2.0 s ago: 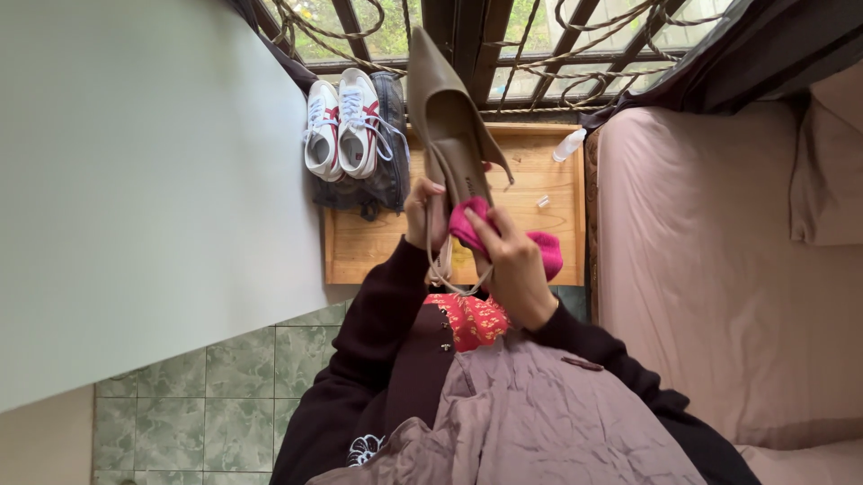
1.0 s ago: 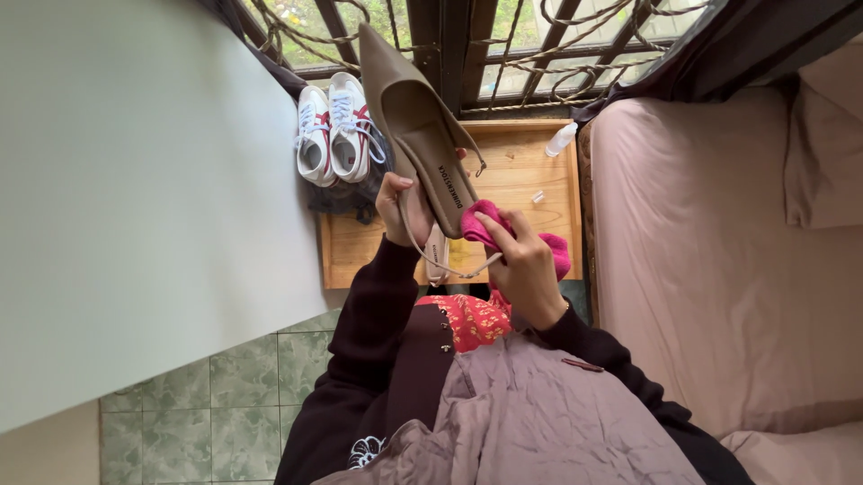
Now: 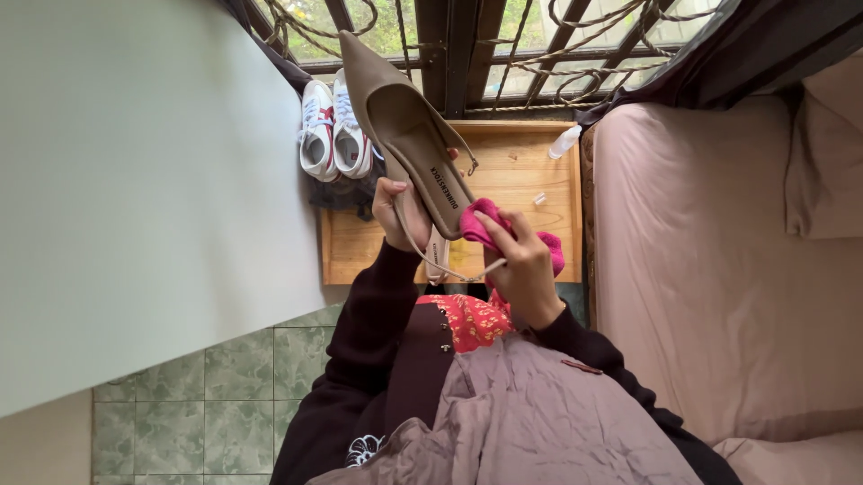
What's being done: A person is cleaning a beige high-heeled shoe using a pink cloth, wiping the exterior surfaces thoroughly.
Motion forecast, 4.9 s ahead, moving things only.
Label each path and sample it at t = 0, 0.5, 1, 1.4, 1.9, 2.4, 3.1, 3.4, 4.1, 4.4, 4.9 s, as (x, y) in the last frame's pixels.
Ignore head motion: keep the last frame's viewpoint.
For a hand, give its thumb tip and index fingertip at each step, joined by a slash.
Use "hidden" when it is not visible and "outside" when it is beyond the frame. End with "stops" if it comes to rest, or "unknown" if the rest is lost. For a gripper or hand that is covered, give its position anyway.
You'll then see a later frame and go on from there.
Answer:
beige pointed slingback high-heeled shoe: (410, 140) (414, 146) (447, 158) (458, 158) (468, 168) (449, 161) (454, 165) (458, 171) (467, 177) (461, 193) (469, 198)
pink cloth: (495, 229) (494, 226) (476, 211) (471, 198) (487, 182) (461, 204) (459, 162) (464, 162) (476, 164) (464, 179) (472, 188)
left hand: (405, 186)/(432, 138) (409, 199)/(443, 154) (444, 227)/(452, 202) (452, 227)/(461, 196) (470, 242)/(484, 203) (442, 221)/(448, 190) (449, 218)/(459, 191) (451, 230)/(463, 216) (455, 214)/(476, 189) (445, 222)/(460, 215) (456, 239)/(467, 230)
right hand: (487, 237)/(477, 217) (482, 231)/(473, 210) (467, 217)/(463, 193) (459, 205)/(456, 178) (470, 175)/(473, 159) (455, 215)/(449, 187) (457, 198)/(454, 169) (463, 182)/(452, 160) (465, 178)/(459, 155) (460, 200)/(452, 178) (465, 189)/(462, 172)

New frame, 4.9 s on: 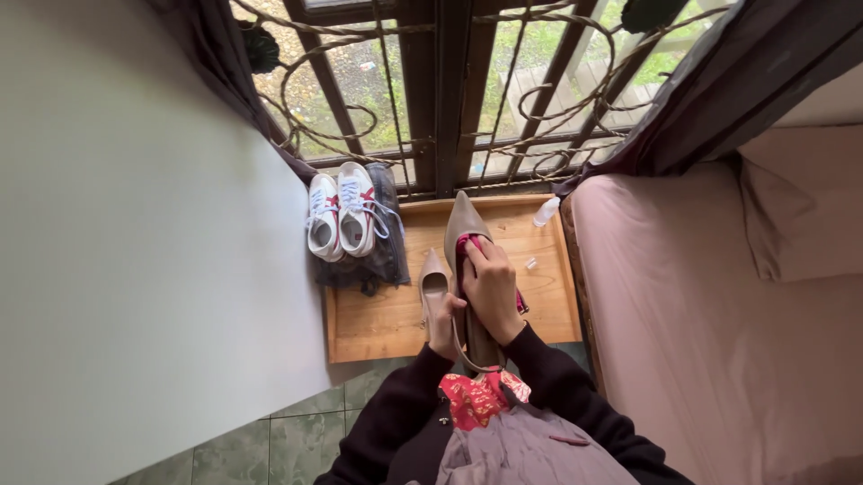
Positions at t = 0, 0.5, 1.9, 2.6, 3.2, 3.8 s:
beige pointed slingback high-heeled shoe: (468, 267) (432, 250) (459, 249) (473, 230) (441, 216) (470, 227)
pink cloth: (473, 257) (432, 253) (465, 262) (475, 242) (474, 287) (478, 249)
left hand: (459, 306)/(469, 297) (422, 284)/(425, 283) (453, 275)/(456, 243) (462, 263)/(469, 271) (439, 238)/(433, 254) (455, 268)/(461, 246)
right hand: (467, 259)/(463, 244) (436, 270)/(425, 246) (468, 285)/(454, 251) (475, 268)/(464, 238) (484, 321)/(462, 296) (476, 269)/(465, 240)

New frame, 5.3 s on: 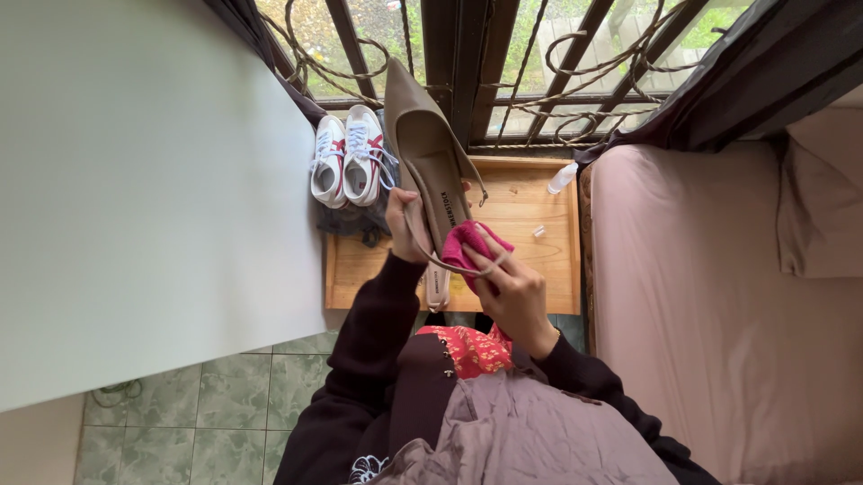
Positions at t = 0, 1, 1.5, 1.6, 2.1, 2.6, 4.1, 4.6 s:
beige pointed slingback high-heeled shoe: (430, 162) (427, 169) (428, 168) (431, 167) (456, 171) (468, 183) (464, 198) (479, 225)
pink cloth: (472, 249) (478, 255) (475, 250) (471, 248) (472, 228) (474, 179) (619, 238) (520, 225)
left hand: (417, 197)/(413, 204) (422, 200)/(447, 180) (425, 194)/(432, 190) (419, 210)/(421, 210) (431, 226)/(433, 223) (461, 237)/(474, 224) (471, 222)/(473, 196) (501, 237)/(487, 209)
right hand: (477, 272)/(465, 254) (487, 273)/(474, 257) (479, 267)/(469, 250) (468, 269)/(459, 250) (471, 243)/(460, 219) (468, 185)/(462, 161) (634, 213)/(641, 191) (524, 216)/(521, 193)

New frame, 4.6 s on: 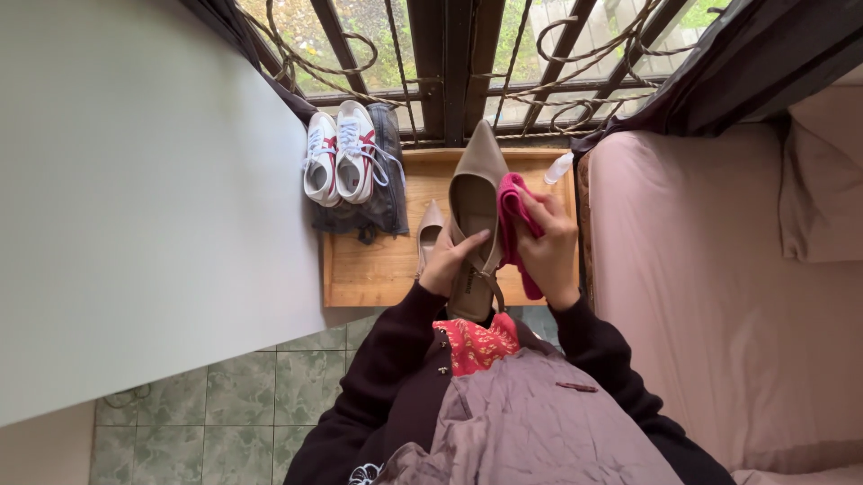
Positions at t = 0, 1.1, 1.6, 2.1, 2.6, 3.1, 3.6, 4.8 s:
beige pointed slingback high-heeled shoe: (475, 221) (458, 203) (460, 207) (458, 207) (463, 207) (469, 219) (482, 232) (490, 237)
pink cloth: (515, 221) (495, 229) (499, 224) (496, 225) (494, 238) (507, 210) (521, 204) (534, 189)
left hand: (497, 233)/(482, 204) (471, 217)/(454, 197) (473, 216)/(457, 194) (475, 217)/(456, 194) (472, 226)/(457, 197) (486, 239)/(465, 217) (490, 254)/(470, 231) (492, 262)/(478, 236)
right hand: (519, 212)/(516, 188) (495, 238)/(477, 215) (500, 231)/(478, 215) (498, 229)/(476, 215) (502, 245)/(479, 233) (514, 203)/(503, 177) (519, 187)/(514, 162) (535, 170)/(524, 144)

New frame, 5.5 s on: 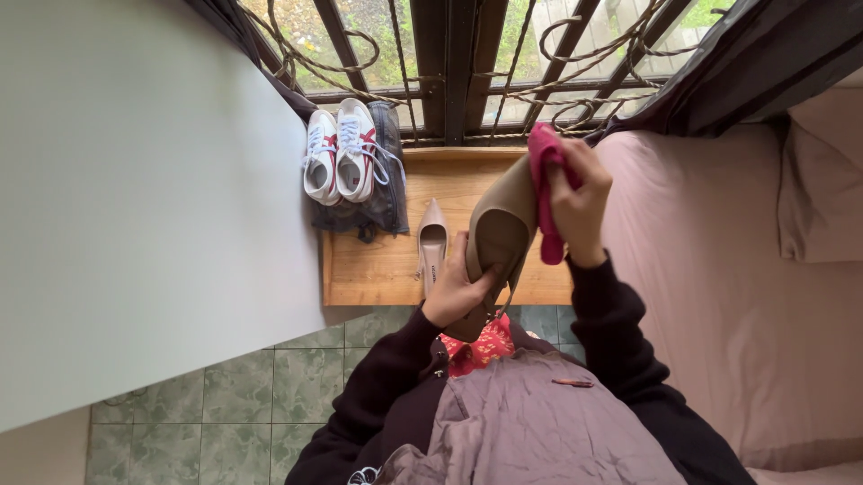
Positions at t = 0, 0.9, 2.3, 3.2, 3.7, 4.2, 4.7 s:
beige pointed slingback high-heeled shoe: (498, 242) (478, 238) (490, 237) (471, 226) (474, 230) (482, 235) (477, 229)
pink cloth: (547, 182) (516, 204) (528, 172) (502, 192) (511, 196) (505, 185) (521, 199)
left hand: (496, 267)/(483, 240) (484, 258)/(467, 229) (490, 264)/(473, 234) (476, 254)/(458, 227) (482, 251)/(464, 224) (485, 263)/(467, 231) (481, 256)/(463, 228)
right hand: (552, 158)/(542, 144) (512, 202)/(501, 184) (524, 153)/(514, 130) (504, 200)/(481, 184) (516, 197)/(500, 177) (511, 192)/(490, 175) (524, 181)/(513, 157)

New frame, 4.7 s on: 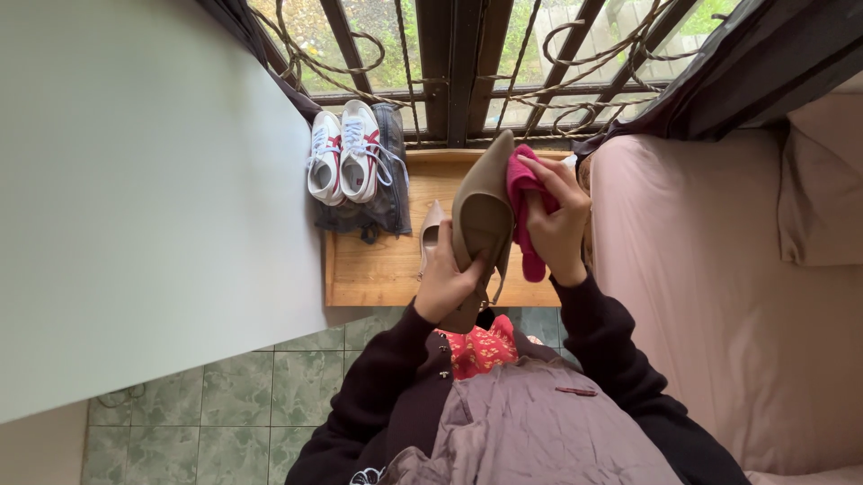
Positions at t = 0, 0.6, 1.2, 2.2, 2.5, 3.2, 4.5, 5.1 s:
beige pointed slingback high-heeled shoe: (481, 229) (491, 235) (489, 241) (452, 203) (460, 205) (473, 221) (521, 267) (526, 269)
pink cloth: (526, 198) (527, 166) (538, 200) (493, 246) (509, 225) (524, 212) (545, 178) (534, 187)
left hand: (485, 255)/(467, 228) (490, 262)/(472, 231) (494, 261)/(479, 231) (467, 218)/(449, 197) (474, 223)/(455, 205) (485, 243)/(468, 215) (522, 294)/(519, 256) (525, 296)/(520, 243)
right hand: (529, 180)/(519, 156) (531, 167)/(511, 147) (530, 176)/(527, 161) (491, 241)/(486, 221) (507, 224)/(500, 206) (525, 208)/(518, 191) (574, 188)/(545, 185) (583, 156)/(561, 186)

